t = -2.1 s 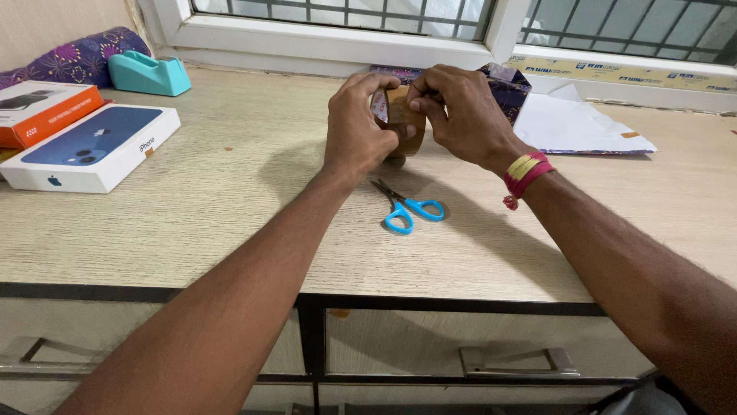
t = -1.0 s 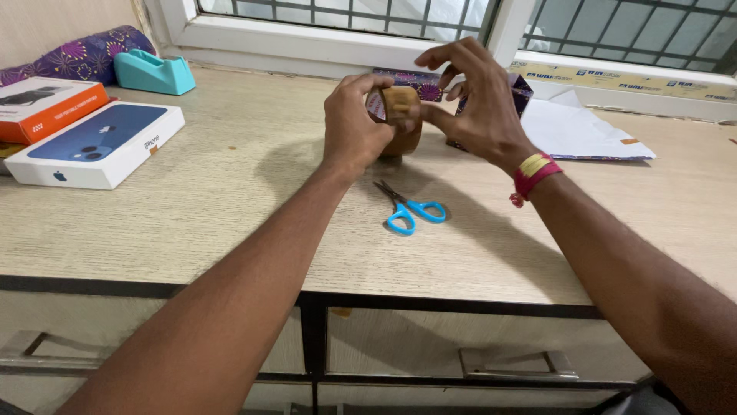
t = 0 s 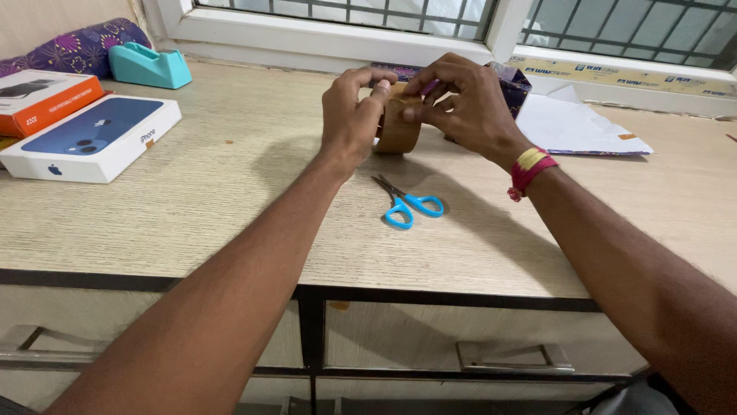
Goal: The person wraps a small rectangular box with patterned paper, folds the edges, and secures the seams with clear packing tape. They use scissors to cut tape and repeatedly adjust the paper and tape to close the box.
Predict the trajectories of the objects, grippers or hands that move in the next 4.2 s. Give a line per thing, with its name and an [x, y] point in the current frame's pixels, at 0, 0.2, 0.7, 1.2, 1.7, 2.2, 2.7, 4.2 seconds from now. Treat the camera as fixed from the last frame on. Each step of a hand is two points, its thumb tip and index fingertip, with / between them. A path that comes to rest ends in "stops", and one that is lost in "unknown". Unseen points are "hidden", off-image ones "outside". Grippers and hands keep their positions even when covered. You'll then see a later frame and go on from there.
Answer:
left hand: [385, 88]/[393, 84] [389, 105]/[402, 78] [407, 131]/[404, 79] [400, 131]/[401, 78] [404, 126]/[396, 93] [404, 125]/[396, 90] [407, 122]/[393, 84] [387, 90]/[385, 96]
right hand: [407, 115]/[411, 92] [408, 117]/[413, 88] [417, 122]/[412, 93] [413, 127]/[412, 93] [410, 118]/[433, 73] [411, 119]/[414, 128] [412, 119]/[413, 126] [402, 117]/[404, 115]

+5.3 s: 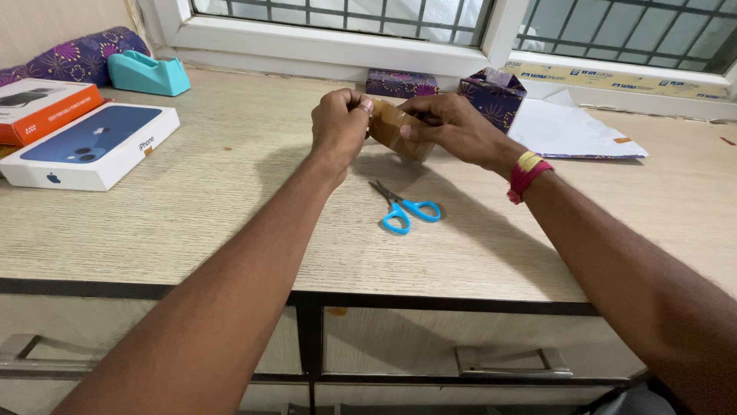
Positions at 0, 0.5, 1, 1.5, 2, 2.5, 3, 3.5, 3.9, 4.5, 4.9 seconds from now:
brown packing tape roll: [398, 128] [398, 128] [391, 118] [376, 125] stops
blue-handled scissors: [402, 206] [402, 206] [402, 206] [402, 206] [402, 206] [402, 206] [402, 206] [428, 201] [446, 175] [427, 123] [422, 115]
left hand: [369, 103]/[372, 108] [368, 104]/[373, 112] [390, 106]/[379, 83] [391, 102]/[382, 95] [394, 97]/[384, 94] [386, 92]/[379, 92] [381, 95]/[377, 86] [384, 88]/[380, 86] [380, 89]/[381, 85] [367, 95]/[378, 87] [366, 97]/[380, 88]
right hand: [404, 134]/[398, 117] [401, 135]/[397, 121] [397, 122]/[390, 106] [382, 134]/[377, 112] [386, 125]/[378, 112] [386, 121]/[380, 111] [395, 143]/[413, 138] [436, 217]/[424, 187] [452, 174]/[435, 164] [434, 141]/[434, 112] [429, 136]/[422, 105]

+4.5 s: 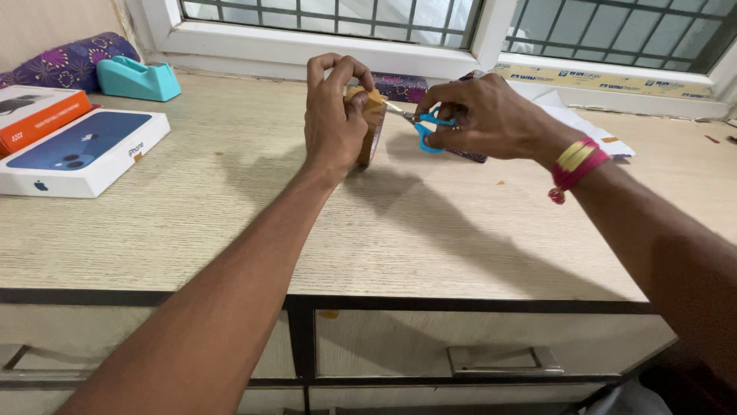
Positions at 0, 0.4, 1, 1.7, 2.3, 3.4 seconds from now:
brown packing tape roll: [367, 127] [367, 126] [367, 126] [358, 123] [299, 132] [295, 138]
blue-handled scissors: [421, 123] [417, 116] [417, 111] [425, 109] [409, 184] [390, 187]
small piece of brown tape: hidden hidden hidden [346, 58] [357, 77] [336, 65]
left hand: [361, 96]/[372, 88] [361, 99]/[374, 89] [363, 98]/[377, 88] [358, 89]/[338, 50] [335, 127]/[350, 72] [349, 103]/[332, 62]
right hand: [429, 142]/[429, 112] [424, 137]/[416, 106] [427, 122]/[415, 101] [437, 124]/[433, 98] [426, 182]/[417, 170] [429, 126]/[417, 120]

